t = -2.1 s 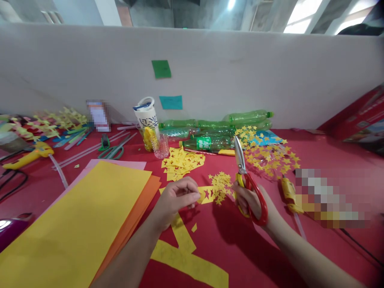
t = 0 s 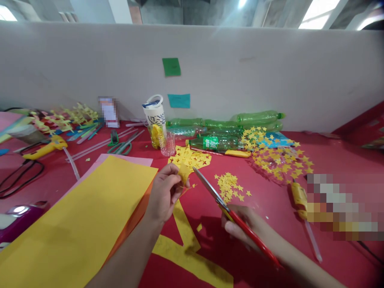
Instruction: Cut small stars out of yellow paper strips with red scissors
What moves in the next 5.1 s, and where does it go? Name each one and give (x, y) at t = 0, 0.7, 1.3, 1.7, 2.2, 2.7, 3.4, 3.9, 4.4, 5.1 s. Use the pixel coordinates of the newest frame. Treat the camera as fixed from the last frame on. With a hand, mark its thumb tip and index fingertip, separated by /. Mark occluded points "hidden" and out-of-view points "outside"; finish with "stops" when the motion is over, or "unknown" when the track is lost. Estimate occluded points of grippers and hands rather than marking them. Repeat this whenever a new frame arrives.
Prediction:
left hand: (183, 176)/(177, 178) (189, 173)/(188, 177) (186, 170)/(184, 178) (192, 174)/(191, 179) (193, 174)/(192, 180) (190, 173)/(190, 178) (190, 176)/(186, 178) (186, 181)/(182, 183) (186, 181)/(182, 183) (189, 176)/(186, 185)

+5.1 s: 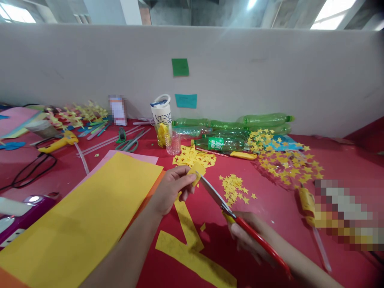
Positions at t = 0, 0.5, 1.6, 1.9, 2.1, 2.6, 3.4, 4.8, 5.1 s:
yellow paper strip with star cutouts: (195, 175) (200, 175) (201, 173) (193, 166) (192, 166) (190, 170) (191, 171) (191, 172) (195, 173)
left hand: (195, 175)/(192, 184) (200, 178)/(195, 187) (211, 185)/(216, 203) (194, 169)/(201, 183) (195, 170)/(197, 185) (193, 174)/(194, 190) (193, 177)/(194, 190) (191, 175)/(191, 187) (195, 174)/(197, 187)
right hand: (229, 223)/(238, 238) (228, 222)/(236, 238) (229, 212)/(237, 232) (221, 226)/(236, 235) (222, 225)/(235, 236) (227, 229)/(238, 240) (229, 223)/(238, 242) (228, 223)/(242, 239) (231, 225)/(240, 240)

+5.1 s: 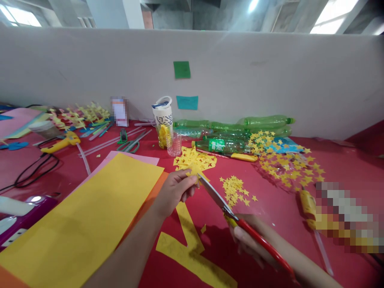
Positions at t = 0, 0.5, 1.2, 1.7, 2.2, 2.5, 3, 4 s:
left hand: (196, 176)/(197, 188) (200, 178)/(201, 192) (199, 177)/(200, 189) (194, 172)/(192, 182) (197, 173)/(196, 183) (194, 173)/(194, 181) (195, 174)/(195, 183) (196, 177)/(195, 188)
right hand: (232, 227)/(240, 243) (229, 222)/(237, 244) (224, 226)/(242, 246) (225, 225)/(238, 241) (224, 224)/(240, 239) (225, 227)/(240, 239) (225, 224)/(238, 241) (230, 225)/(240, 242)

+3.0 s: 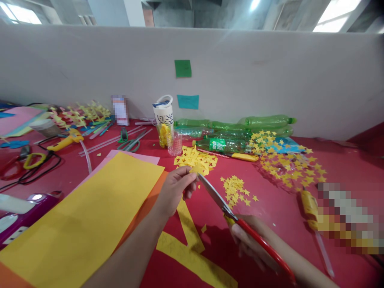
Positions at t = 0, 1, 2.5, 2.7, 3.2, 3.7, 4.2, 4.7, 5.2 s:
yellow paper strip with star cutouts: (200, 170) (199, 170) (200, 169) (202, 169) (207, 171) (208, 176) (207, 180) (206, 178) (204, 174)

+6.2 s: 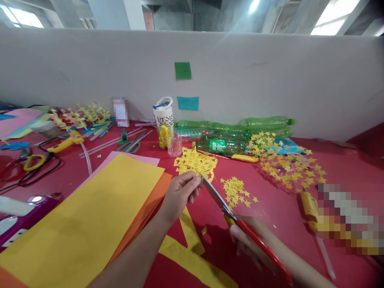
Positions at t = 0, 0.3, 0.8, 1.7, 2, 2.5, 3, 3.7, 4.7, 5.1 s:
yellow paper strip with star cutouts: (205, 173) (204, 173) (205, 174) (196, 168) (196, 167) (197, 172) (197, 172) (197, 175) (200, 178) (200, 178)

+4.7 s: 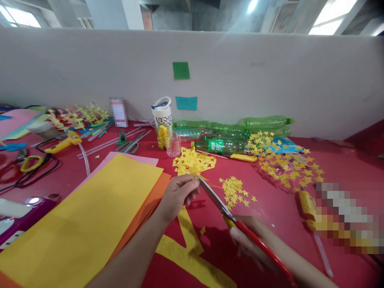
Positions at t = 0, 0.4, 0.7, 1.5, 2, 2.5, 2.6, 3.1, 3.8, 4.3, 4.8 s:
red-handled scissors: (235, 221) (234, 221) (233, 221) (269, 187) (268, 190) (259, 192) (257, 191) (256, 191) (252, 198) (250, 201) (238, 211)
yellow paper strip with star cutouts: (198, 178) (197, 178) (198, 179) (222, 185) (212, 193) (195, 165) hidden hidden hidden hidden hidden
plain yellow paper strip: (187, 226) (187, 226) (187, 226) (187, 226) (187, 226) (187, 226) (187, 226) (192, 227) (208, 226) (206, 225) (196, 188)
left hand: (198, 181)/(198, 194) (198, 181)/(198, 195) (199, 181)/(198, 195) (227, 197)/(222, 206) (204, 199)/(201, 195) unknown
right hand: (225, 229)/(241, 241) (225, 228)/(240, 242) (221, 227)/(237, 243) (261, 183)/(255, 199) (257, 185)/(254, 202) (249, 190)/(251, 205) (247, 190)/(249, 205) (244, 191)/(248, 205) (239, 205)/(243, 217) (234, 206)/(244, 220) (229, 221)/(241, 229)

